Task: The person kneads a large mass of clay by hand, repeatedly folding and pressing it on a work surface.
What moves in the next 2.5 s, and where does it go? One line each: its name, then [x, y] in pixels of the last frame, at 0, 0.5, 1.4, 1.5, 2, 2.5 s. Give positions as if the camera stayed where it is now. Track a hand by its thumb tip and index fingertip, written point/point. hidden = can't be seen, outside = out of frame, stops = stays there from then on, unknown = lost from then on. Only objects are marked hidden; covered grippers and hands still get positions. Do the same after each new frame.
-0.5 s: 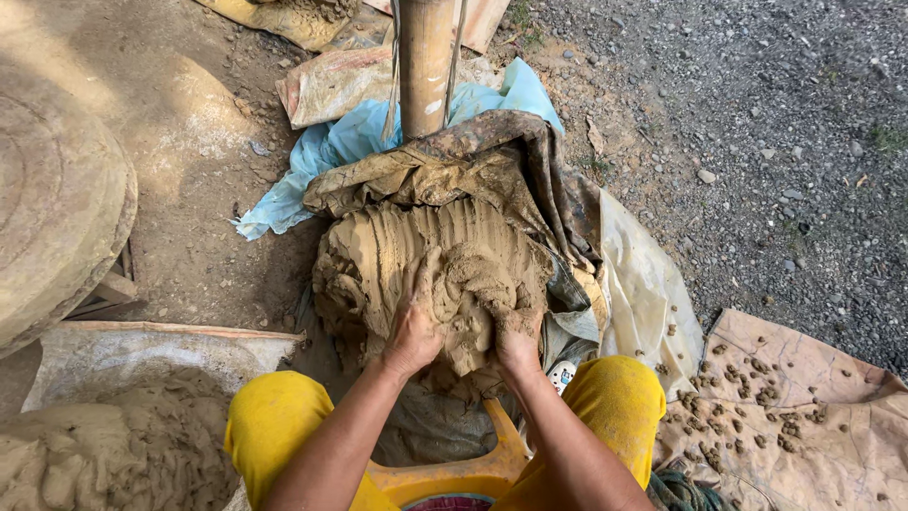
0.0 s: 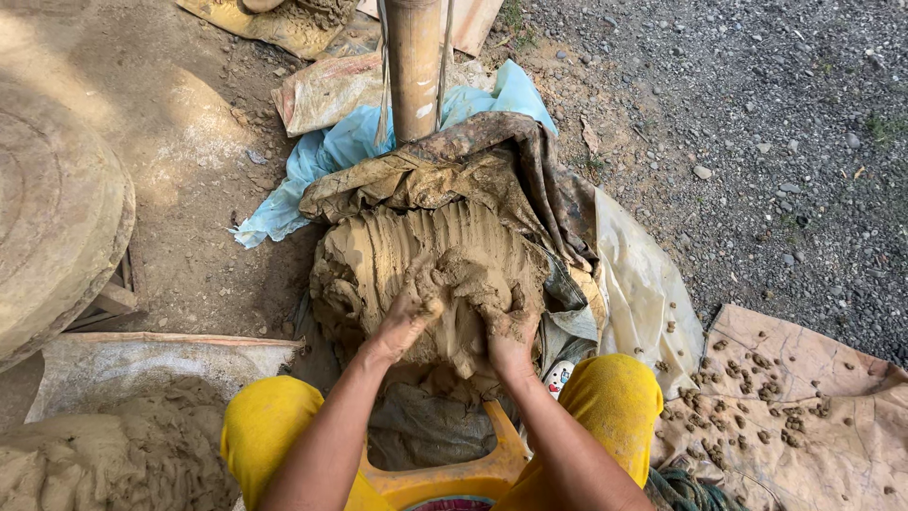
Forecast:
lump of wet brown clay: [465, 308] [440, 307] [449, 304] [453, 315] [451, 337] [445, 320]
left hand: [420, 295]/[419, 264] [394, 289]/[413, 273] [389, 315]/[400, 272] [395, 305]/[384, 254] [447, 340]/[436, 303] [426, 302]/[424, 289]
right hand: [490, 313]/[492, 288] [465, 327]/[482, 274] [506, 290]/[505, 266] [507, 303]/[502, 279] [471, 327]/[482, 292] [472, 362]/[471, 312]

